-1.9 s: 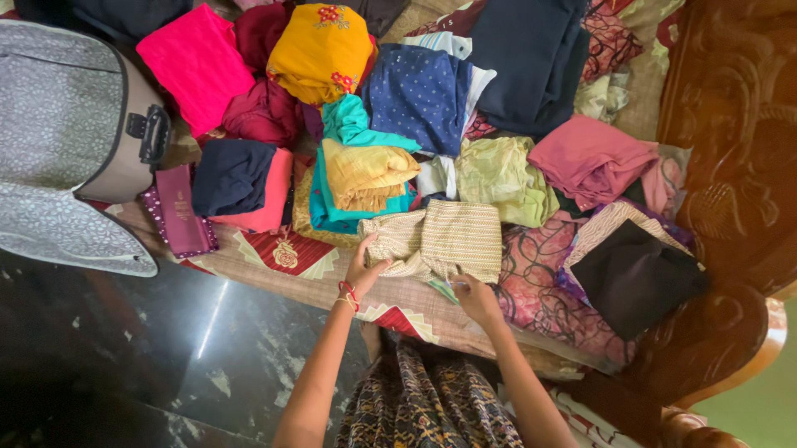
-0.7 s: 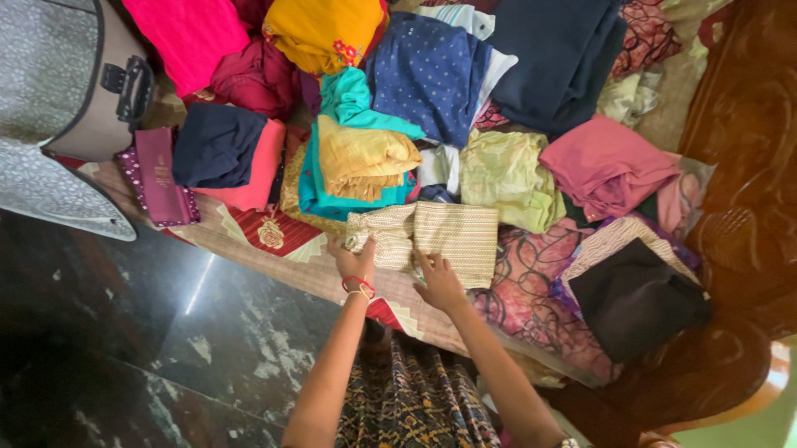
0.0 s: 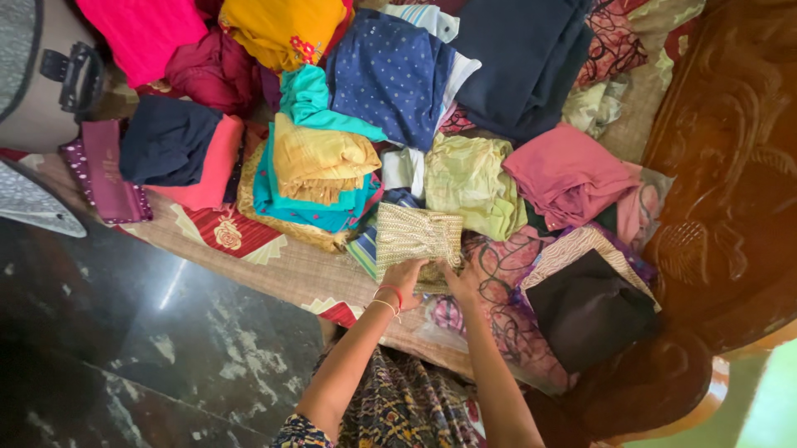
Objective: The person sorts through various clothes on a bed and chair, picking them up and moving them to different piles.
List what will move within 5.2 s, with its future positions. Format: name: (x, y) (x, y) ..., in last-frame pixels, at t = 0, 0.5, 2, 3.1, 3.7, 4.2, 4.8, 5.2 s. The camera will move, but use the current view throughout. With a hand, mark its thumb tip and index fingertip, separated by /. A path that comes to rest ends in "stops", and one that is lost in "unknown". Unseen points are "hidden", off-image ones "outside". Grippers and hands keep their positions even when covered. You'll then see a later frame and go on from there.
cream zigzag-patterned cloth: (418, 240) (416, 234) (627, 180) (589, 218) hidden hidden hidden hidden
left hand: (423, 298)/(427, 258) (413, 282)/(404, 251) (469, 261)/(473, 247) (274, 287)/(279, 273) outside outside outside outside
right hand: (442, 264)/(449, 259) (418, 258)/(418, 248) (633, 195)/(637, 184) (363, 248)/(366, 218) outside outside outside outside

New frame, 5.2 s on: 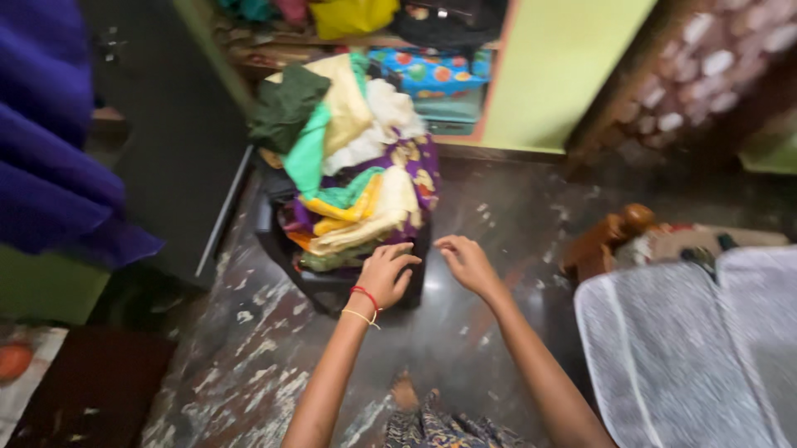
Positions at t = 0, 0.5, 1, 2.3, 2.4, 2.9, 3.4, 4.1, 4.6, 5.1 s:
gold and green dress: (342, 100) (342, 100) (342, 100) (340, 68) (341, 70) (369, 81) (363, 94) (390, 133) (361, 108) (335, 119)
dark green cloth: (286, 107) (286, 107) (301, 62) (337, 97) (335, 99) (289, 41) stops
white lace cloth: (384, 122) (384, 122) (384, 122) (384, 122) (384, 122) (384, 122) (351, 72) (387, 94) (376, 97) (396, 83)
left hand: (409, 275)/(416, 263) (346, 170)/(352, 158) (320, 78)/(297, 43) (302, 43)/(268, 28) (297, 43)/(262, 34) (350, 90)/(349, 80) (304, 88)/(291, 79) (360, 95)/(361, 92) (323, 83)/(315, 80) (354, 155)/(354, 116)
right hand: (443, 250)/(439, 242) (407, 155)/(405, 150) (377, 123)/(377, 120) (381, 135)/(366, 117) (378, 138)/(363, 123) (353, 61)/(377, 45) (330, 85)/(344, 77) (373, 116)/(396, 100) (338, 91)/(350, 73) (322, 83)/(325, 71)

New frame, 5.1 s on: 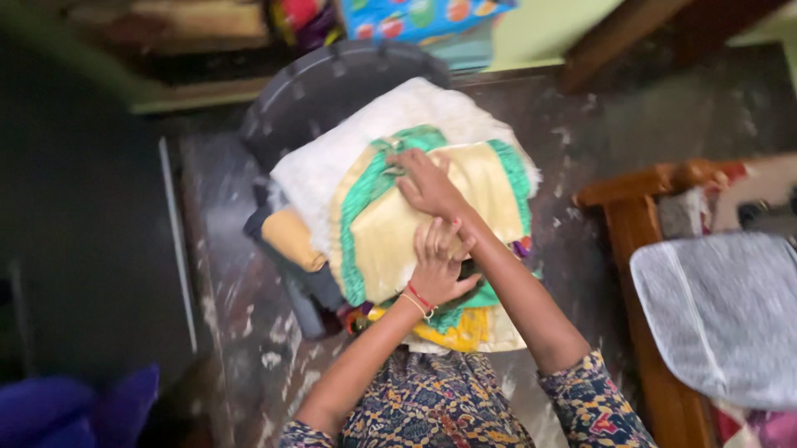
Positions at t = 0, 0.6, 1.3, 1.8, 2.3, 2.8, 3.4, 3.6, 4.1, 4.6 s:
gold and green dress: (423, 218) (309, 173) (344, 155) stops
dark green cloth: (429, 235) (429, 235) (481, 190) (467, 237) (515, 238) (531, 264) (509, 210) (520, 196) (475, 151) (553, 184)
bundle of purple, cream and yellow clothes: (461, 324) (459, 266) (476, 242) (503, 266) (513, 265) (495, 288) (487, 283) (500, 279) (480, 247) (475, 261)
left hand: (477, 273)/(477, 235) (391, 167)/(380, 115) (429, 228)/(434, 208) (450, 292)/(423, 239) (467, 304)/(463, 260) (485, 335)/(478, 288) (475, 221)/(422, 211) (490, 216)/(445, 215) (418, 209)/(409, 194) (497, 232)/(483, 205)
right hand: (398, 179)/(394, 157) (460, 295)/(487, 270) (420, 221)/(437, 224) (495, 276)/(485, 263) (477, 287)/(485, 275) (476, 289)/(476, 286) (512, 297)/(504, 301) (544, 291)/(534, 295) (535, 260)/(526, 263) (542, 281)/(539, 277)

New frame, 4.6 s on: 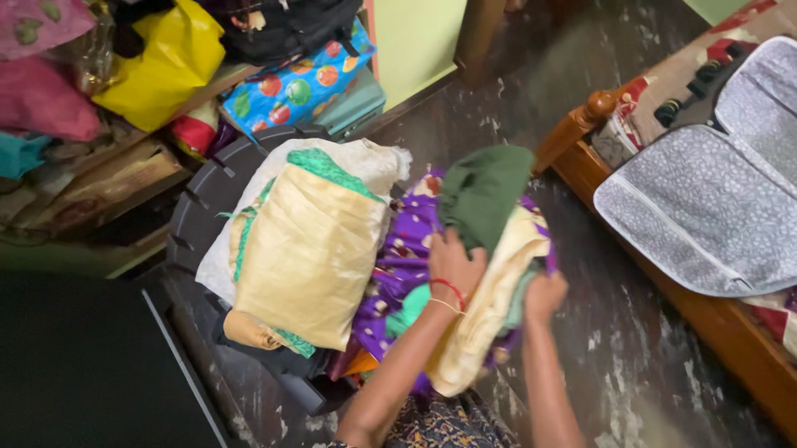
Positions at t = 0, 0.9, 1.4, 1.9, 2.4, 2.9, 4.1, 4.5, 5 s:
dark green cloth: (483, 193) (764, 241) (727, 236) (723, 238) outside outside outside stops
bundle of purple, cream and yellow clothes: (461, 286) (645, 348) (664, 344) (637, 347) (697, 367) outside outside stops
left hand: (475, 250)/(452, 233) (737, 302)/(701, 274) (730, 302)/(684, 278) (715, 300)/(680, 282) outside/(787, 295) outside outside (641, 333)/(641, 326) (568, 379)/(566, 372)
right hand: (546, 275)/(542, 272) outside outside outside outside outside outside (775, 312)/(773, 295) (632, 345)/(622, 339)

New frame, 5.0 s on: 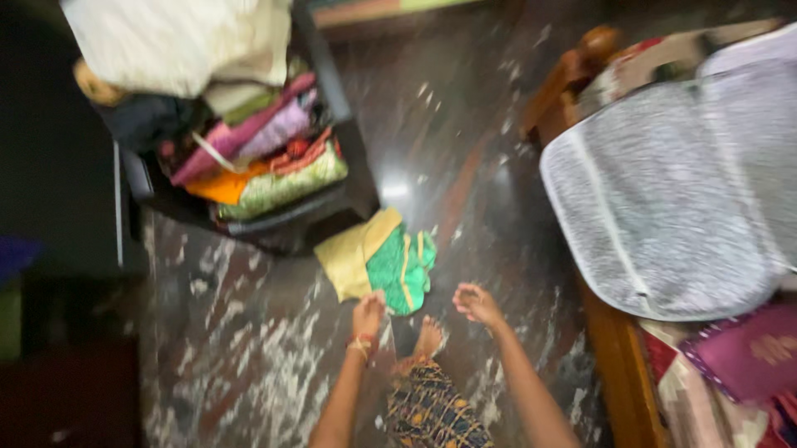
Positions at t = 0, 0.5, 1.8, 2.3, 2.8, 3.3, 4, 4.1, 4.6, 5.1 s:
gold and green dress: (377, 261) (323, 198) (432, 282) (484, 235) (402, 238) (426, 232) (610, 241) (560, 273) outside outside
left hand: (381, 293)/(385, 287) (299, 260)/(303, 255) (447, 269)/(447, 264) (494, 268)/(509, 253) (394, 288)/(410, 260) (298, 253)/(310, 242) (483, 139)/(508, 82) (564, 190)/(635, 102) (529, 334)/(620, 293) outside
right hand: (457, 286)/(459, 281) (354, 216)/(376, 200) (456, 289)/(459, 270) (541, 311)/(561, 279) (448, 224)/(464, 196) (515, 189)/(545, 161) (692, 286)/(767, 258) (724, 312)/outside outside outside

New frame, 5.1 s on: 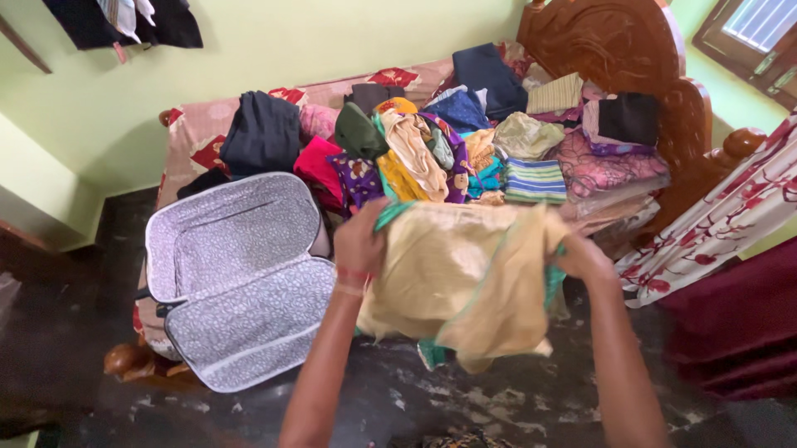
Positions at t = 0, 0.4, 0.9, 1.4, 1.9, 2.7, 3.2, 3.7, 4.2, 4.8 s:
gold and green dress: (461, 280) (465, 298) (460, 289) (523, 299) (595, 276) (588, 161) (622, 101) (575, 8) (570, 18) (523, 118)
left hand: (384, 227)/(391, 205) (476, 211)/(490, 202) (406, 236)/(386, 226) (445, 303)/(469, 304) (505, 278)/(525, 284) (510, 124)/(509, 133) (517, 63)/(519, 59) outside (487, 50)/(486, 50) (492, 167)/(478, 175)
right hand: (539, 253)/(550, 235) (482, 267)/(484, 245) (493, 239)/(486, 246) (573, 194)/(560, 202) (679, 170)/(662, 176) (700, 120)/(704, 129) (708, 51)/(721, 20) outside (641, 24)/(641, 14) (580, 150)/(586, 147)

